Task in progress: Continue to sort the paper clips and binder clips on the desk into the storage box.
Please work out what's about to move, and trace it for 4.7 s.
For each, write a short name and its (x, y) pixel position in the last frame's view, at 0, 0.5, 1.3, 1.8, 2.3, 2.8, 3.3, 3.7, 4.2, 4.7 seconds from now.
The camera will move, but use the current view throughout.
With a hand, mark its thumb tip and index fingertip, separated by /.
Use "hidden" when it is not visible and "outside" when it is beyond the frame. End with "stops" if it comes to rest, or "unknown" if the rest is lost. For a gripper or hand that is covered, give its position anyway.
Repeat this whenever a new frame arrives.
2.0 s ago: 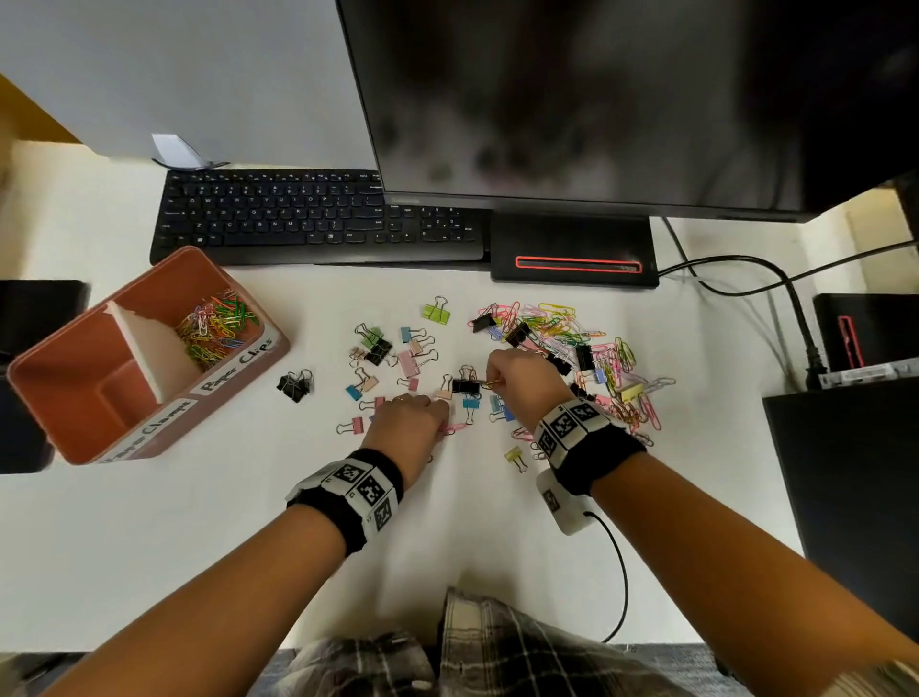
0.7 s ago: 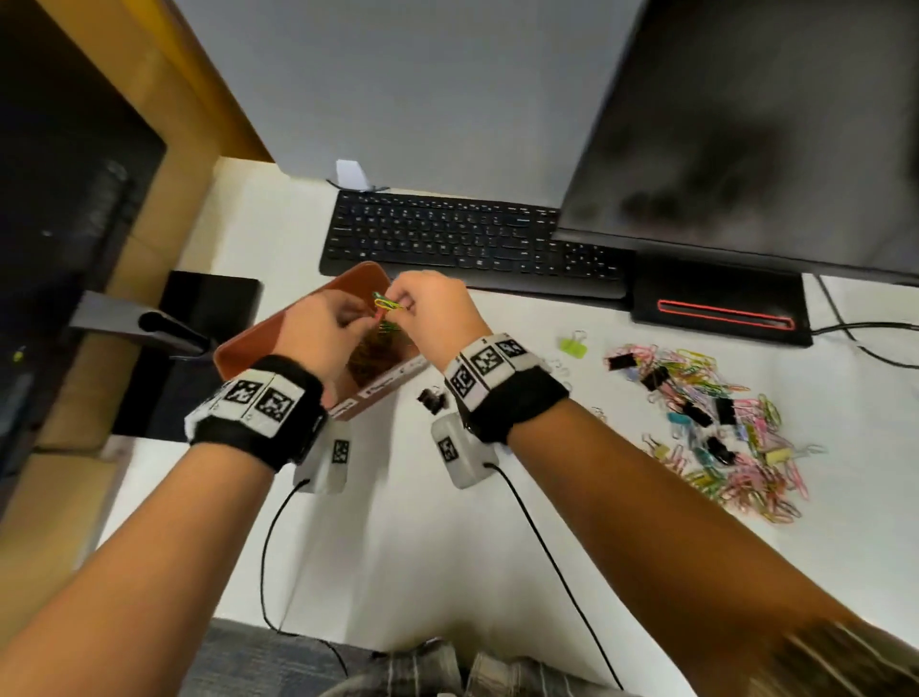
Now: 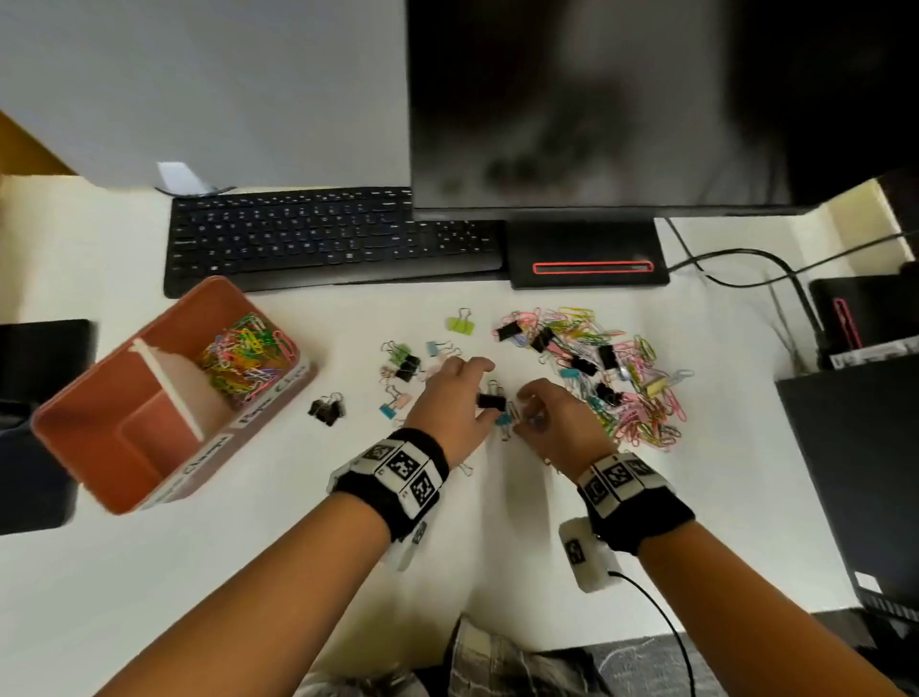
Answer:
black binder clip: (491, 401) (465, 387) hidden hidden hidden (432, 403) stops
black binder clip: (508, 331) (508, 331) (508, 331) (508, 331) (508, 331) (508, 331) (508, 331) (510, 329) (512, 328) (461, 330)
black binder clip: (543, 339) (543, 339) (543, 339) (543, 339) (524, 361) (504, 402) stops
yellow paper clips: hidden hidden hidden hidden hidden (515, 352) (214, 358) hidden hidden hidden
left hand: (497, 409)/(494, 364) (467, 396)/(460, 393) (495, 388)/(500, 392) (493, 390)/(497, 392) (483, 394)/(493, 392) (415, 393)/(420, 392) (200, 360)/(197, 338) (348, 373)/(353, 347) (524, 343)/(522, 304) (485, 333)/(480, 317)
right hand: (518, 429)/(521, 400) (515, 411)/(513, 397) (519, 410)/(512, 392) (567, 344)/(565, 342) (555, 354)/(555, 352) (520, 358)/(514, 347) (198, 343)/(198, 306) (450, 356)/(440, 334) (536, 347)/(536, 298) (542, 337)/(539, 335)

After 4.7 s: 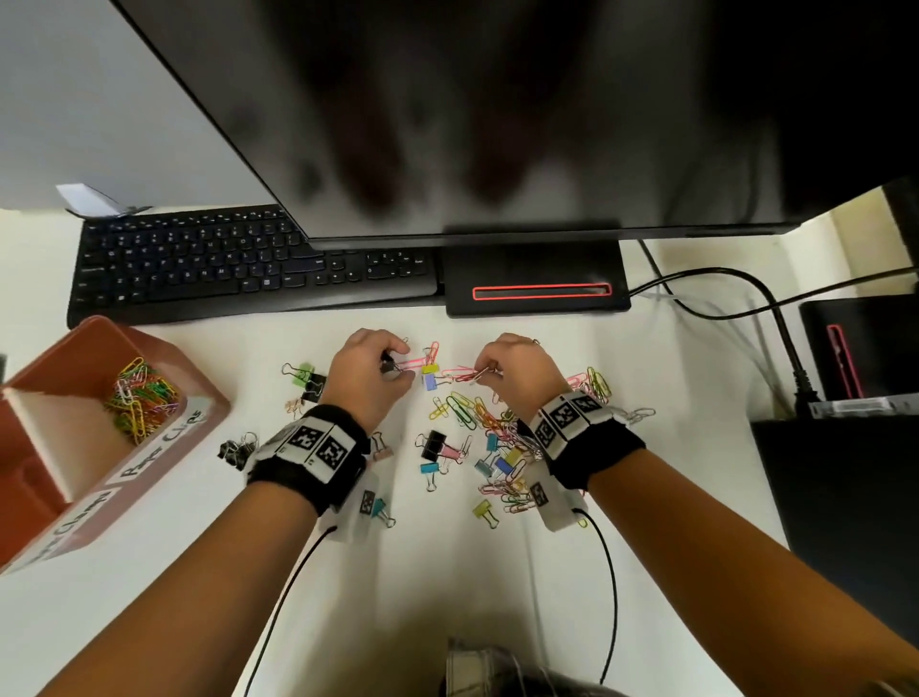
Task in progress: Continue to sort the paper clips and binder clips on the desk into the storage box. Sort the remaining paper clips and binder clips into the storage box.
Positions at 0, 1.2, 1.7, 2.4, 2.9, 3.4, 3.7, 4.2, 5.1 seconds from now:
black binder clip: (388, 364) hidden hidden (368, 365) stops
small bunch of pink paper clips: (471, 374) (494, 368) (494, 410) (497, 416) (493, 403) (480, 406) (292, 386) hidden hidden
pink paper clips: (427, 355) (436, 343) (447, 346) (427, 409) (423, 397) (418, 382) (130, 356) hidden hidden
left hand: (411, 370)/(406, 351) (428, 345)/(423, 325) (436, 342)/(437, 340) (435, 419)/(431, 402) (448, 403)/(447, 402) (413, 381)/(417, 385) (146, 360)/(145, 365) (48, 397)/(66, 375) (475, 441)/(479, 388)
right hand: (479, 372)/(477, 369) (496, 378)/(496, 366) (482, 426)/(488, 396) (491, 416)/(493, 415) (498, 408)/(496, 400) (484, 414)/(485, 407) (303, 394)/(292, 379) (138, 424)/(125, 408) (524, 401)/(499, 387)

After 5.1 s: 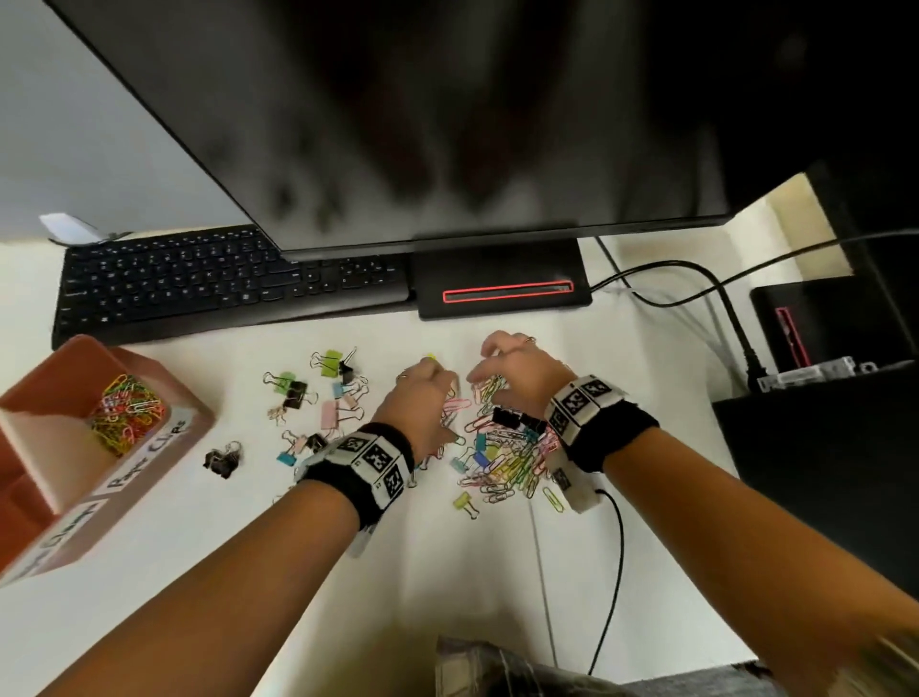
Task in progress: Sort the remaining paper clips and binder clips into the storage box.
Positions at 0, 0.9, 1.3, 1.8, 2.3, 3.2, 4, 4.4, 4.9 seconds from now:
black binder clip: (413, 443) (413, 443) (413, 443) (413, 443) (413, 443) (376, 415) (368, 420) stops
black binder clip: hidden hidden hidden hidden hidden (544, 384) (500, 368) stops
green and pink paper clips: hidden (447, 404) (268, 360) hidden hidden hidden hidden hidden hidden
pink and white paper clips: hidden (475, 393) (389, 364) hidden hidden hidden hidden hidden hidden
red and white paper clips: hidden hidden hidden hidden hidden hidden hidden (468, 427) (469, 408)
left hand: (452, 436)/(454, 386) (427, 433)/(436, 398) (270, 366)/(264, 372) outside/(14, 415) (272, 442)/(278, 424) (375, 420)/(386, 405) (431, 423)/(439, 424) (458, 429)/(461, 426) (460, 412)/(467, 389)
right hand: (496, 395)/(473, 383) (480, 393)/(478, 394) (402, 370)/(401, 369) (6, 396)/(31, 362) (434, 447)/(427, 423) (543, 397)/(540, 382) (509, 408)/(495, 392) (512, 409)/(507, 399) (506, 413)/(506, 403)

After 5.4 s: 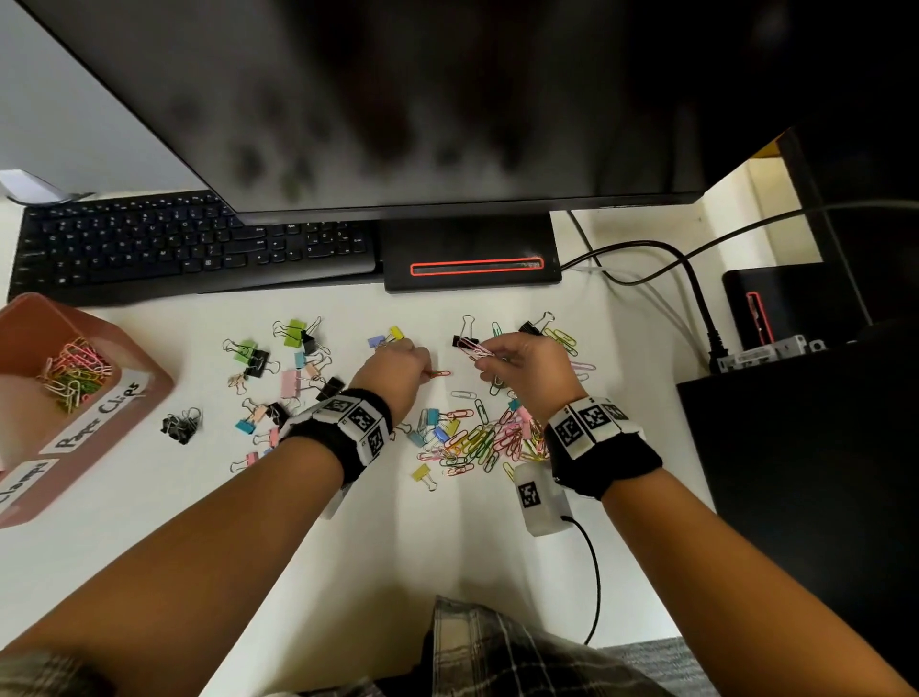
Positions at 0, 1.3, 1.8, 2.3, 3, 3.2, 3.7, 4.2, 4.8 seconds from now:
bunch of green and yellow paper clips: hidden hidden (477, 440) (470, 432) (470, 406) (405, 383) (6, 353) hidden hidden
bunch of pink paper clips: hidden hidden hidden (436, 439) (415, 419) (326, 403) (9, 375) hidden hidden
left hand: (426, 367)/(424, 368) (331, 468)/(349, 460) (436, 466)/(422, 408) (441, 451)/(438, 434) (416, 424)/(419, 413) (322, 410)/(323, 398) outside/(9, 375) (241, 422)/(252, 411) (428, 450)/(442, 413)
right hand: (478, 363)/(479, 352) (422, 446)/(425, 434) (499, 452)/(503, 398) (476, 442)/(471, 421) (467, 412)/(468, 403) (415, 389)/(416, 380) (5, 382)/(34, 352) (324, 432)/(328, 416) (507, 452)/(499, 433)

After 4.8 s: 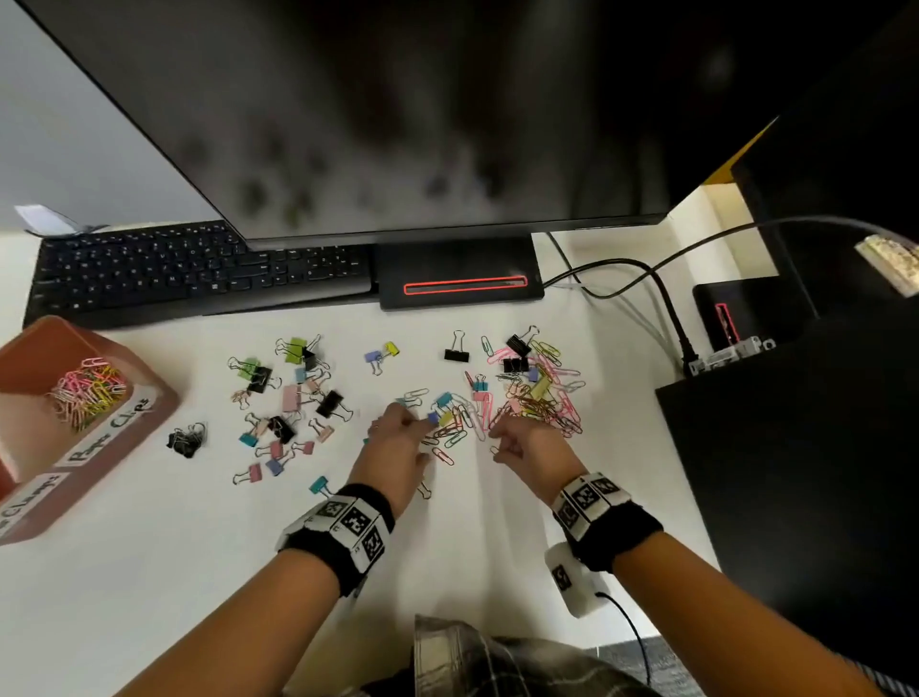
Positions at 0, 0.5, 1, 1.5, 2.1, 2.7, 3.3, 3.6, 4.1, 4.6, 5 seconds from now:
bunch of mixed-color paper clips: hidden hidden (432, 428) (415, 416) (408, 429) (422, 426) (435, 424) (442, 422) (425, 417) (407, 410) (394, 433)
bunch of pink and pale paper clips: hidden hidden (459, 413) (472, 417) (452, 387) (469, 404) (471, 411) (482, 408) (504, 415) (487, 483) (484, 416)
left hand: (423, 457)/(436, 422) (416, 436)/(420, 415) (441, 438)/(430, 417) (414, 417)/(417, 415) (415, 434)/(399, 427) (408, 454)/(410, 436) (432, 418)/(439, 418) (426, 425)/(429, 421) (402, 445)/(423, 412) (402, 415)/(403, 412) (390, 438)/(390, 437)
right hand: (498, 458)/(490, 440) (464, 424)/(465, 407) (468, 420)/(461, 404) (470, 409)/(477, 406) (463, 387)/(467, 386) (473, 402)/(478, 402) (483, 416)/(473, 406) (482, 413)/(479, 406) (502, 421)/(495, 402) (489, 483)/(488, 476) (473, 424)/(476, 407)

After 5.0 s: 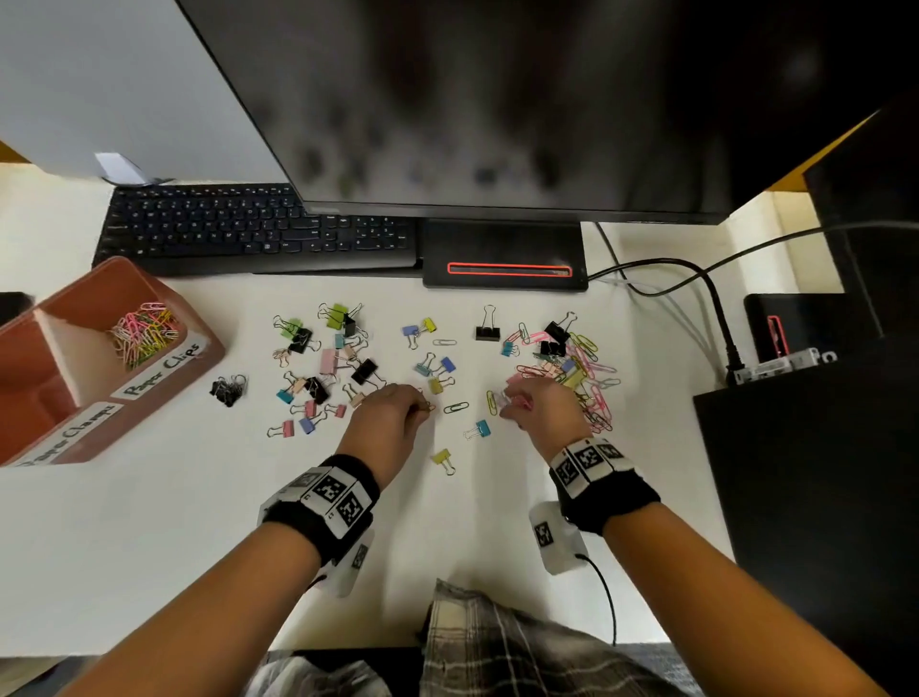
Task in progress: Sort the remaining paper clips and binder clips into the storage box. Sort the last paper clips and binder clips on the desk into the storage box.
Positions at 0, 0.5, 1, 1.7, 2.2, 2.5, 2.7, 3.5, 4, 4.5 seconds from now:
bunch of mixed-color paper clips: (425, 407) (385, 411) (231, 369) (74, 328) hidden hidden hidden hidden hidden hidden
bunch of pink and pale paper clips: (514, 401) (474, 394) (439, 397) (98, 317) hidden hidden hidden hidden hidden hidden
left hand: (420, 411)/(420, 410) (379, 414)/(378, 416) (229, 374)/(233, 377) (46, 332)/(61, 294) (352, 414)/(366, 398) (448, 422)/(456, 401) (446, 416)/(451, 412) (459, 398)/(468, 397) (465, 380)/(471, 381) (439, 337)/(440, 339)
right hand: (503, 408)/(507, 392) (477, 404)/(481, 393) (441, 405)/(447, 396) (86, 336)/(97, 301) (486, 418)/(485, 390) (512, 408)/(503, 378) (536, 407)/(532, 378) (543, 411)/(548, 370) (558, 423)/(565, 397) (553, 409)/(553, 400)

